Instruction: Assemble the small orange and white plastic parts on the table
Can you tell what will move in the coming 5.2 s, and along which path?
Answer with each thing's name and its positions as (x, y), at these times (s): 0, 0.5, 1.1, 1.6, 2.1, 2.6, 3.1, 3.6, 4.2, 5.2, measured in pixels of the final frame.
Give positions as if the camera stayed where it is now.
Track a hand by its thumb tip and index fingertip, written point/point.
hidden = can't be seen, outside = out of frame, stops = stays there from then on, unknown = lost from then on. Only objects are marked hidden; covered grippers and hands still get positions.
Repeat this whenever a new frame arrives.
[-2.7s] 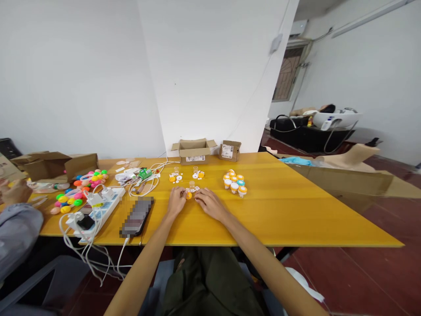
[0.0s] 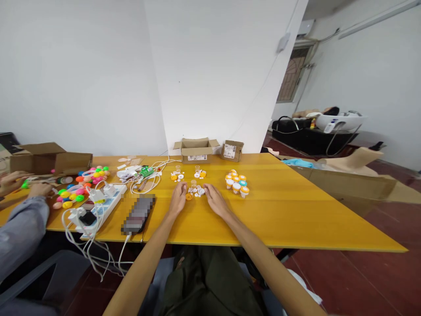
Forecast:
left hand: (185, 186)/(188, 185) (188, 188)/(191, 184) (187, 190)/(190, 184) (184, 187)/(187, 183) (180, 184)/(183, 185) (182, 185)/(185, 185) (184, 186)/(187, 187) (197, 199)/(201, 198) (209, 203)/(212, 194) (224, 186)/(220, 178)
right hand: (204, 190)/(199, 188) (205, 188)/(201, 187) (202, 192)/(197, 186) (184, 189)/(185, 179) (182, 195)/(184, 191) (188, 193)/(190, 191) (205, 183)/(208, 183) (208, 174)/(212, 174) (208, 168)/(213, 169) (224, 170)/(225, 171)

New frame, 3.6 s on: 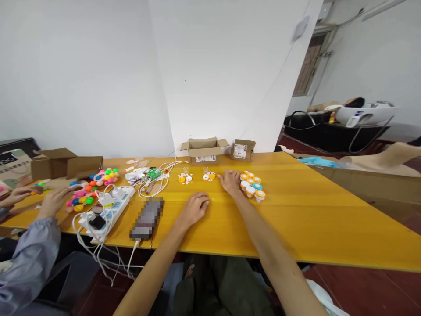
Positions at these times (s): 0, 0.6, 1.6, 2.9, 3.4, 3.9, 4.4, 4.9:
left hand: (207, 202)/(211, 201) (219, 206)/(222, 196) (235, 188)/(230, 179) (233, 184)/(226, 176) (231, 185)/(226, 177) (231, 185)/(226, 178) (231, 187)/(231, 181) (235, 192)/(236, 189)
right hand: (217, 175)/(222, 175) (217, 169)/(222, 170) (234, 171)/(236, 172) (238, 174)/(236, 178) (228, 169)/(223, 169) (230, 168)/(224, 169) (234, 173)/(235, 176) (234, 172)/(231, 172)

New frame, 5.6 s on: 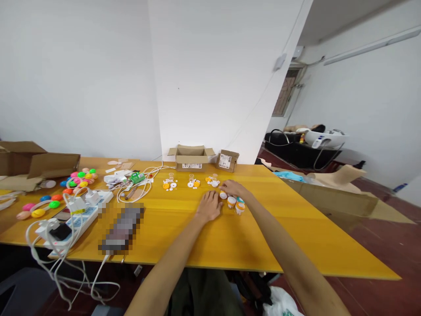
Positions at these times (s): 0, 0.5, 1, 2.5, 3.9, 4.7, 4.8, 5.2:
white round plastic mechanism: (223, 195) (223, 201) (223, 203) (201, 199) (197, 198) stops
left hand: (221, 203)/(220, 196) (225, 206)/(222, 199) (223, 206)/(223, 202) (206, 203)/(205, 200) (196, 196)/(194, 202) (193, 192)/(195, 203) stops
right hand: (218, 188)/(219, 191) (218, 193)/(219, 197) (220, 194)/(220, 200) (203, 201)/(200, 197) (197, 205)/(194, 197) (194, 205)/(195, 201) stops

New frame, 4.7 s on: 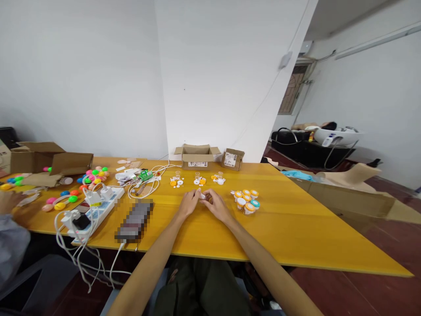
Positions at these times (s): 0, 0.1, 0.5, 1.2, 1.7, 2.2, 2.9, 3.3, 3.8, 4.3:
clear plastic cup: (199, 195) (199, 195) (198, 194) (198, 193) (194, 191) (188, 186) (188, 185) hidden hidden hidden
left hand: (200, 189)/(201, 200) (199, 189)/(200, 200) (200, 189)/(200, 199) (201, 189)/(200, 200) (196, 187)/(195, 198) (188, 183)/(189, 193) (188, 182)/(189, 191) (196, 187)/(196, 186) (204, 196)/(204, 190) (204, 201)/(206, 195)
right hand: (200, 201)/(201, 198) (201, 201)/(201, 197) (200, 199)/(200, 199) (200, 201)/(201, 198) (201, 200)/(201, 196) (202, 199)/(202, 198) (198, 205)/(197, 198) (197, 200)/(195, 194) (205, 191)/(203, 193) (203, 196)/(202, 196)

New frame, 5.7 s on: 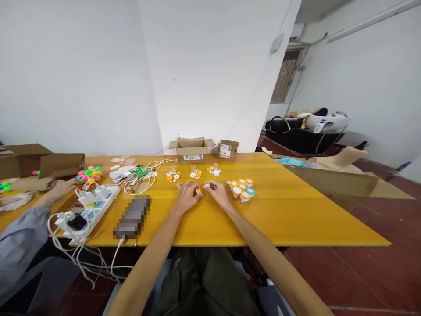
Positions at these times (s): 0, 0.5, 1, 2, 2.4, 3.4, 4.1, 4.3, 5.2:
left hand: (201, 195)/(201, 190) (198, 194)/(198, 189) (198, 189)/(196, 186) (197, 190)/(202, 187) (199, 189)/(200, 190) (200, 189)/(200, 186) (197, 187)/(199, 185) (194, 187)/(197, 186) (199, 187)/(201, 187)

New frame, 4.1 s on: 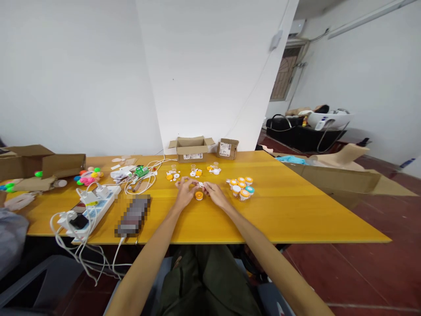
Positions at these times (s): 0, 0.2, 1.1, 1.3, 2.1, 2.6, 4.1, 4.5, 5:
left hand: (197, 186)/(200, 184) (194, 185)/(198, 185) (199, 186)/(201, 186) (201, 187)/(202, 185) (199, 186)/(202, 184) (199, 187)/(203, 184) (191, 187)/(197, 184) (190, 188)/(197, 185) (187, 190)/(195, 188)

